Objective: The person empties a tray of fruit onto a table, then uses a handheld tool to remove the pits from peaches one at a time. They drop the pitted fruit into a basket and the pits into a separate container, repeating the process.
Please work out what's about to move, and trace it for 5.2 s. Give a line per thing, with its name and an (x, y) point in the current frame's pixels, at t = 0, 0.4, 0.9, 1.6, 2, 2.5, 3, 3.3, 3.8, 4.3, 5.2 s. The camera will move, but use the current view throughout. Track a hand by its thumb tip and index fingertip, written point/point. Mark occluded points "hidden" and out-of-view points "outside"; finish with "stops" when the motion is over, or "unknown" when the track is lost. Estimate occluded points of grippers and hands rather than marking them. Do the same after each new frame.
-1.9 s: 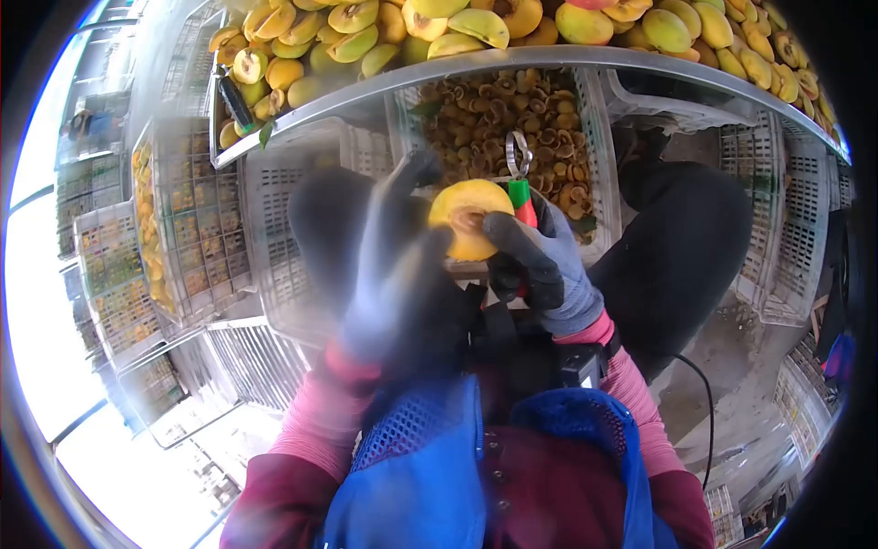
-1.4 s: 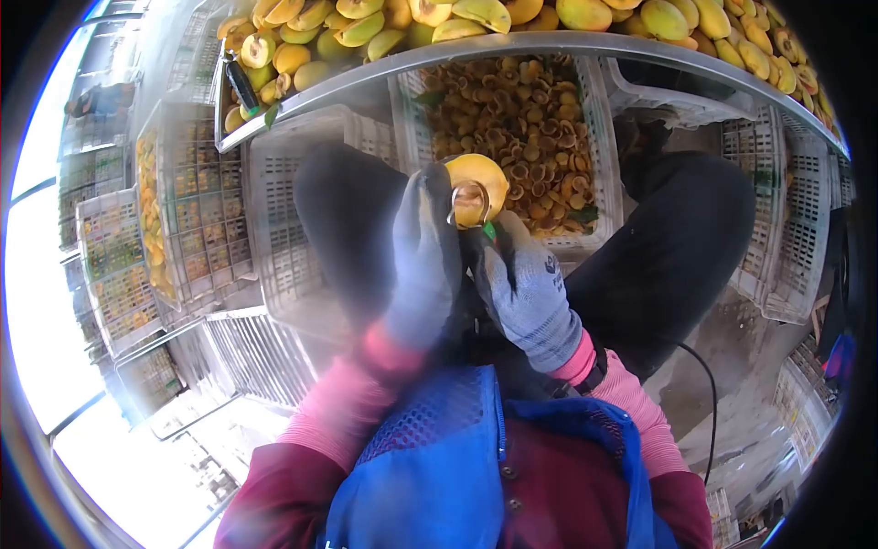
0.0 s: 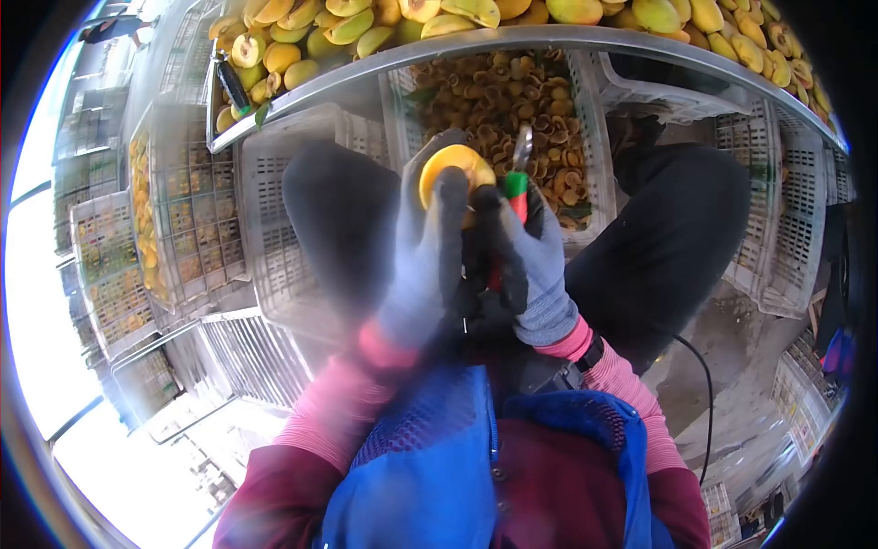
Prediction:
red and green pitting tool: (516, 187) (473, 227) (475, 237) (477, 252) (499, 226) (501, 213) (507, 150) (500, 169) (496, 220) (497, 222) (502, 247)
yellow peach half: (457, 180) (450, 194) (458, 204) (470, 206) (413, 201) hidden hidden hidden hidden hidden hidden
yellow peach half: hidden hidden hidden hidden hidden hidden (460, 150) (458, 169) (473, 181) (481, 184) (482, 198)
brown peach pit: (468, 189) (452, 201) (461, 212) (465, 218) (549, 183) hidden hidden hidden hidden hidden hidden
left hand: (439, 170)/(448, 145) (428, 173)/(428, 157) (442, 182)/(449, 172) (458, 185)/(468, 178) (388, 184)/(381, 169) (349, 43)/(317, 26) (445, 180)/(444, 109) (423, 149)/(453, 151) (429, 163)/(455, 157) (436, 168)/(460, 157) (488, 172)/(500, 167)
right hand: (494, 194)/(486, 191) (467, 261)/(473, 226) (469, 262)/(467, 230) (490, 226)/(467, 268) (512, 205)/(502, 244) (512, 186)/(490, 217) (491, 156)/(472, 159) (479, 194)/(479, 168) (483, 241)/(495, 225) (488, 248)/(502, 205) (512, 219)/(500, 260)

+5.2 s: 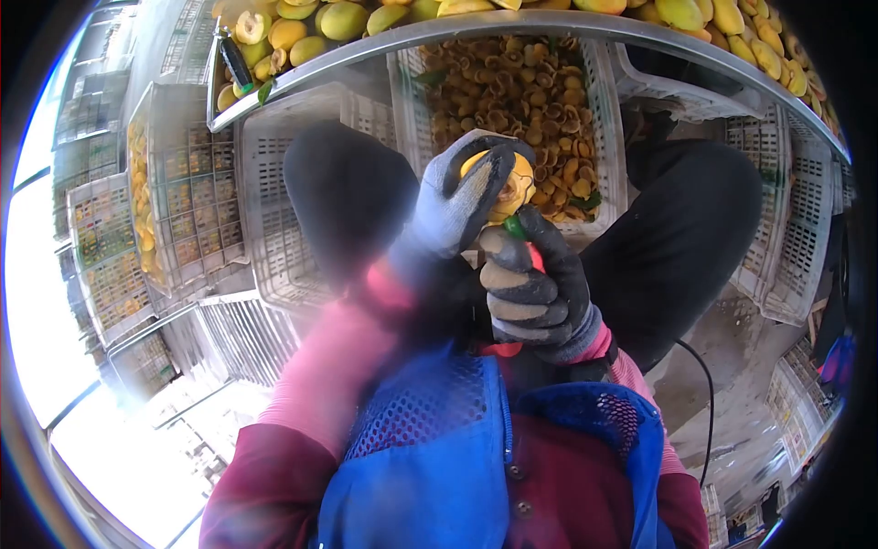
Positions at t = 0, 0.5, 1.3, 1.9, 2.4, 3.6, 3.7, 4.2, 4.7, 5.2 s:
red and green pitting tool: (520, 236) (502, 249) (507, 214) (520, 149) (552, 151) (501, 211) (500, 215) (514, 239) (524, 222) (517, 212)
yellow peach half: (499, 184) (484, 196) (265, 117) hidden hidden hidden hidden hidden hidden hidden
yellow peach half: hidden hidden hidden (468, 115) (505, 135) (494, 181) (495, 186) (503, 192) (449, 181) hidden
brown peach pit: hidden hidden hidden (472, 111) (506, 145) (498, 184) (498, 189) (501, 199) (517, 176) hidden
left hand: (509, 156)/(520, 152) (497, 180)/(507, 166) (287, 94)/(247, 88) (452, 144)/(443, 61) (460, 125)/(474, 96) (483, 152)/(500, 148) (485, 160)/(502, 148) (505, 169)/(519, 164) (460, 193)/(435, 139) (303, 25)/(275, 10)
right hand: (530, 208)/(519, 250) (510, 221)/(501, 264) (518, 192)/(501, 224) (536, 134)/(500, 155) (527, 167)/(508, 151) (498, 231)/(482, 217) (494, 228)/(478, 228) (524, 215)/(512, 251) (535, 200)/(529, 239) (529, 190)/(508, 216)

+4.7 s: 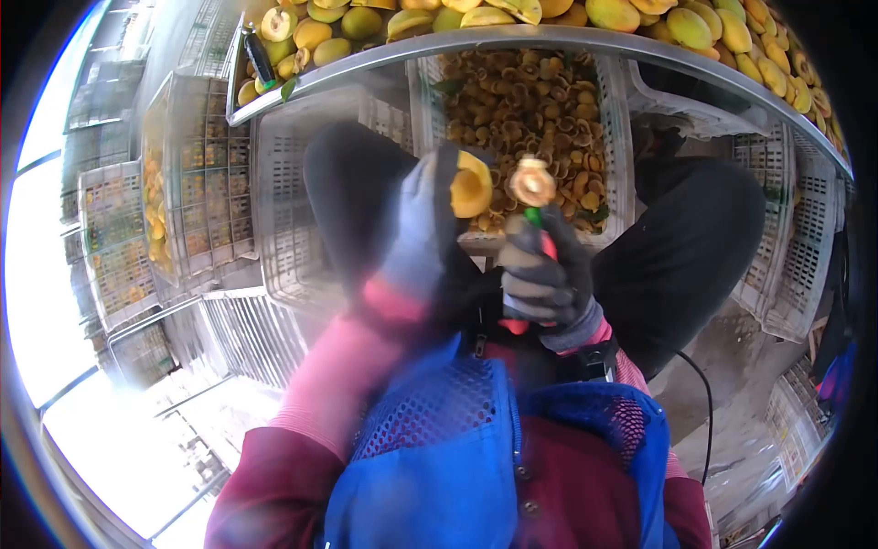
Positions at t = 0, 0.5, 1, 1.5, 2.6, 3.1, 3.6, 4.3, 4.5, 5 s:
red and green pitting tool: (538, 226) (529, 219) (543, 203) (545, 141) (520, 211) (530, 216) (533, 216) (523, 247) (523, 245) (525, 229)
yellow peach half: hidden hidden hidden (497, 146) (501, 168) (514, 170) (524, 179) (510, 190) (507, 188) (424, 185)
brown peach pit: hidden hidden hidden hidden (508, 180) (524, 183) (532, 184) (516, 207) (516, 203) (515, 194)
left hand: (476, 198)/(455, 144) (333, 27)/(306, 10) (342, 15)/outside (465, 181)/(480, 107) (487, 181)/(481, 144) (506, 184)/(496, 142) (513, 167)/(520, 152) (520, 176)/(525, 166) (516, 178)/(521, 163) (423, 177)/(379, 137)
right hand: (548, 207)/(542, 242) (542, 198)/(521, 223) (553, 181)/(528, 206) (540, 137)/(514, 151) (515, 237)/(526, 192) (519, 245)/(524, 197) (515, 250)/(515, 210) (531, 218)/(530, 267) (525, 219)/(527, 262) (536, 206)/(528, 238)

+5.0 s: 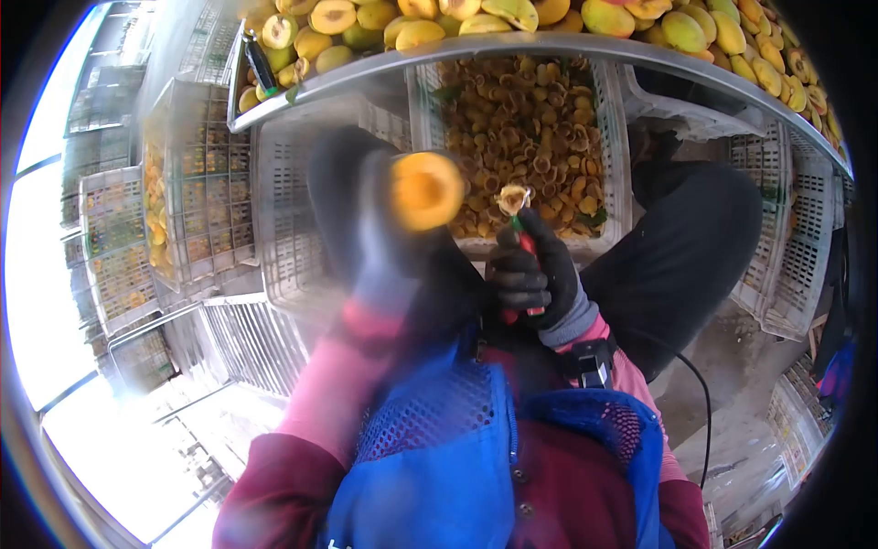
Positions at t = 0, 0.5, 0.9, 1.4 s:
red and green pitting tool: (523, 233) (535, 220) (535, 200) (503, 212)
yellow peach half: hidden (332, 13) (390, 77) (484, 183)
brown peach pit: (513, 199) (535, 178) (542, 155) (496, 191)
left hand: (423, 183)/(379, 144) (338, 21)/(308, 14) (396, 73)/(370, 49) (470, 158)/(483, 154)
right hand: (533, 211)/(526, 242) (542, 194)/(523, 222) (541, 184)/(519, 204) (508, 221)/(494, 200)

